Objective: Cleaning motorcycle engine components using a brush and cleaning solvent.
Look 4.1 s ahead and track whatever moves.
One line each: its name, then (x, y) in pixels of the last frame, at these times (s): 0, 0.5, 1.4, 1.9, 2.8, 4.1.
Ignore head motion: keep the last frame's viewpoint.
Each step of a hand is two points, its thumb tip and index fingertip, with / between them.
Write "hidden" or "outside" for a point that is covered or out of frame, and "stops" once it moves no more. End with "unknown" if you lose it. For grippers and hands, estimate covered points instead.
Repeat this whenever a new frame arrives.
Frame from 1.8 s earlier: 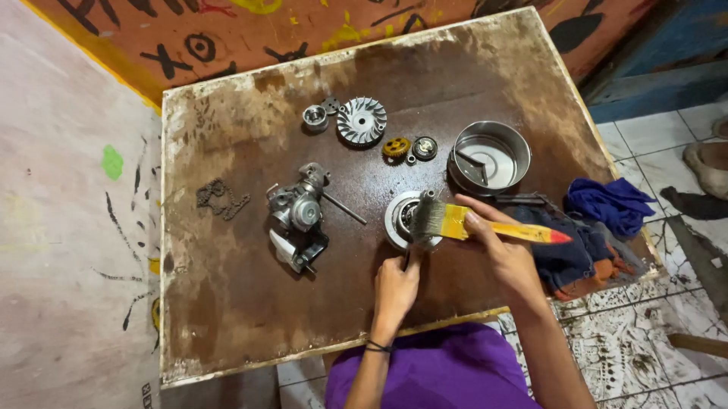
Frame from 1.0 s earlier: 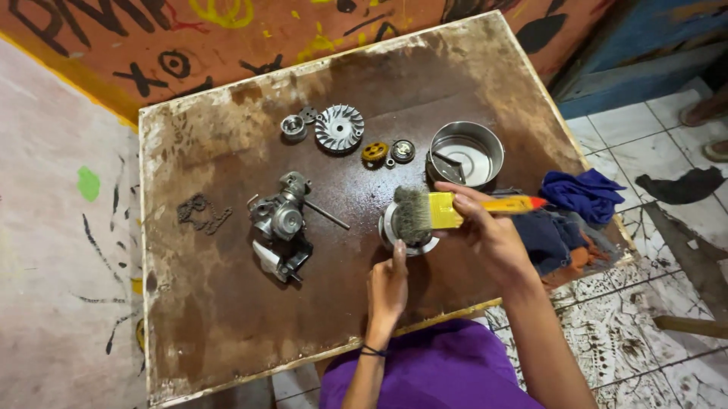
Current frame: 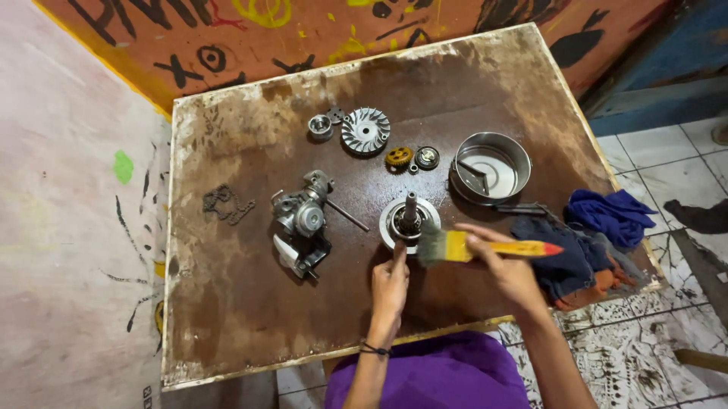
yellow paintbrush with red tip: (487, 247) (487, 244) (514, 158) (532, 152) (489, 253) (487, 256)
left hand: (401, 247)/(403, 280) (404, 248)/(405, 280) (408, 248)/(403, 283) (403, 246)/(406, 279) (407, 248)/(413, 275) (404, 248)/(411, 262)
right hand: (469, 238)/(457, 229) (470, 239)/(459, 230) (502, 152)/(504, 141) (520, 149)/(520, 134) (469, 240)/(467, 221) (470, 243)/(456, 236)

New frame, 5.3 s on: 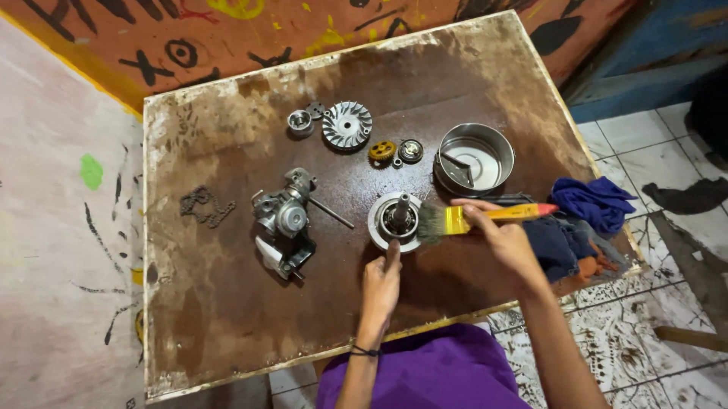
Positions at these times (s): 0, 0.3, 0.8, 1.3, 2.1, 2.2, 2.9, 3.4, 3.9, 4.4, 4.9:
yellow paintbrush with red tip: (482, 217) (472, 233) (492, 219) (468, 245) (461, 258) (475, 244) (481, 204) (474, 245) (482, 233) (463, 257) (478, 263)
steel crankshaft with connecting rod: (397, 222) (398, 222) (402, 221) (399, 226) (405, 222) (404, 220) (404, 221) (402, 219) (389, 218) (359, 209) (347, 212)
left hand: (394, 243)/(397, 277) (395, 244)/(396, 276) (398, 245)/(395, 276) (393, 247)/(394, 279) (385, 242)/(389, 273) (385, 239)/(394, 271) (383, 238)/(392, 268) (377, 235)/(382, 268) (373, 237)/(386, 268) (359, 220)/(360, 254) (354, 225)/(357, 247)
right hand: (468, 209)/(455, 206) (461, 223)/(447, 225) (475, 210)/(461, 210) (449, 239)/(441, 213) (438, 256)/(425, 244) (453, 240)/(440, 224) (461, 195)/(452, 178) (449, 238)/(437, 227) (466, 218)/(458, 203) (449, 248)/(433, 239) (466, 250)/(450, 245)

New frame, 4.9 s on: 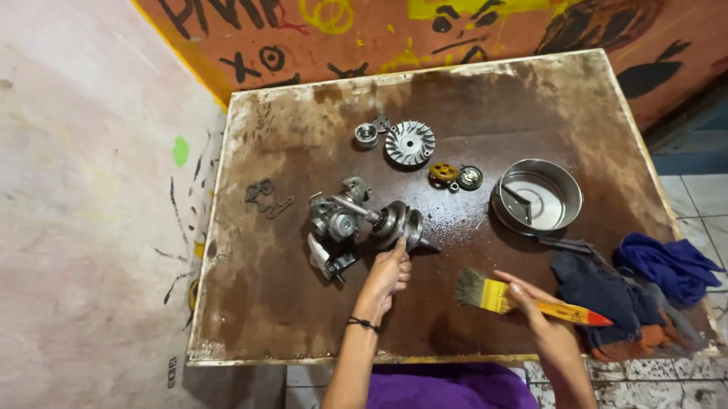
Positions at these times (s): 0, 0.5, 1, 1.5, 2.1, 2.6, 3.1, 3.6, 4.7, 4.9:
yellow paintbrush with red tip: (526, 302) (533, 304) (527, 303) (524, 306) (493, 286) (489, 287) (487, 290) (486, 288) (465, 317) (477, 310)
steel crankshaft with connecting rod: (398, 226) (394, 232) (393, 239) (396, 246) (423, 246) (422, 248) (432, 249) (423, 257) (408, 279) (409, 274)
left hand: (402, 240)/(402, 261) (401, 251)/(405, 276) (401, 266)/(400, 280) (406, 269)/(401, 284) (434, 266)/(428, 284) (434, 267)/(428, 285) (396, 254)/(382, 220) (383, 261)/(390, 251) (395, 306)/(381, 265) (393, 303)/(381, 261)
right hand: (515, 286)/(498, 277) (522, 286)/(507, 279) (516, 286)/(501, 277) (514, 289)/(501, 280) (485, 274)/(478, 259) (479, 275)/(477, 258) (478, 277)/(478, 261) (477, 274)/(477, 258) (452, 306)/(449, 283) (460, 290)/(460, 265)

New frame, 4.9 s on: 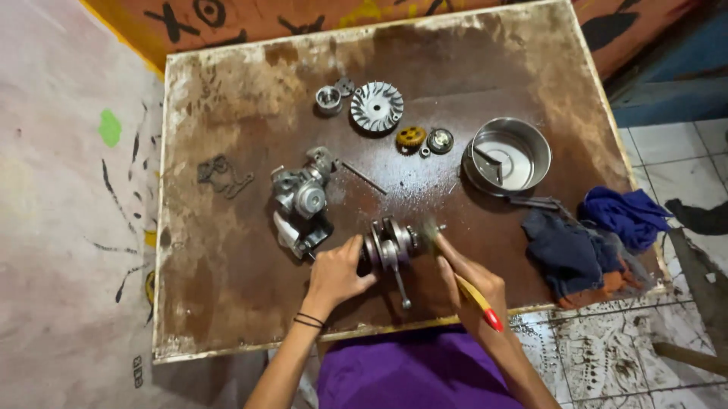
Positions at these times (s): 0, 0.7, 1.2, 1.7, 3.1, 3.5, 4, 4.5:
yellow paintbrush with red tip: (460, 279) (464, 275) (453, 272) (469, 257) (458, 245) (456, 248) (460, 244) (462, 241)
steel crankshaft with connecting rod: (387, 245) (386, 242) (386, 238) (386, 236) stops
left hand: (372, 277)/(356, 235) (349, 253)/(354, 242) (348, 248)/(351, 244) (350, 247)/(352, 244) (354, 250)/(352, 245) stops
right hand: (441, 260)/(440, 235) (451, 258)/(451, 235) (444, 263)/(440, 245) (463, 246)/(460, 229) (458, 231)/(446, 219) (456, 235)/(447, 224) (459, 230)/(449, 221) (463, 229)/(453, 218)

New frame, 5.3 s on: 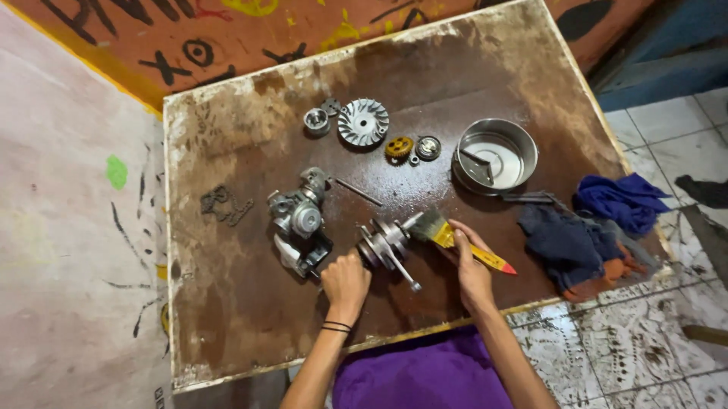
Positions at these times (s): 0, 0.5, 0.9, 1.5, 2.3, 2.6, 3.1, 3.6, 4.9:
yellow paintbrush with red tip: (461, 243) (534, 162) (498, 154) (453, 253) (448, 253) (449, 263) (437, 270) (443, 265) (444, 257)
right hand: (460, 231)/(449, 224) (522, 146)/(544, 116) (494, 160)/(489, 144) (437, 248)/(429, 234) (442, 254)/(433, 240) (436, 260)/(427, 245) (429, 268)/(419, 255) (436, 254)/(425, 245) (437, 249)/(427, 241)

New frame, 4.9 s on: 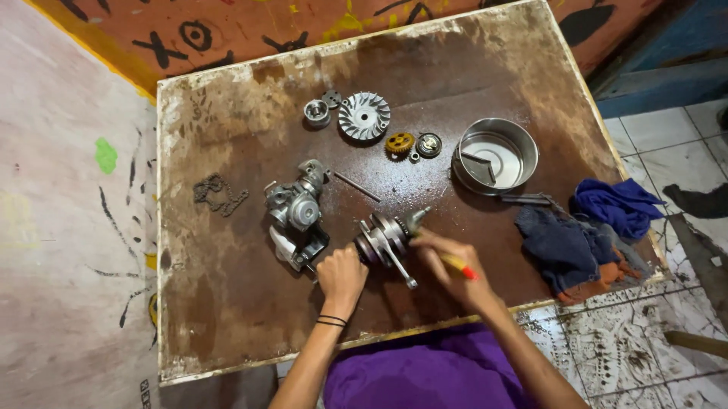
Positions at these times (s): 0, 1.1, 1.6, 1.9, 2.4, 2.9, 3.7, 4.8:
yellow paintbrush with red tip: (440, 253) (441, 251) (471, 231) (457, 239) (442, 259) (454, 240) (465, 234) (416, 307)
right hand: (434, 245)/(424, 237) (426, 251)/(416, 241) (458, 223)/(450, 211) (446, 237)/(436, 226) (429, 259)/(417, 246) (448, 235)/(434, 223) (440, 240)/(431, 225) (418, 314)/(398, 297)

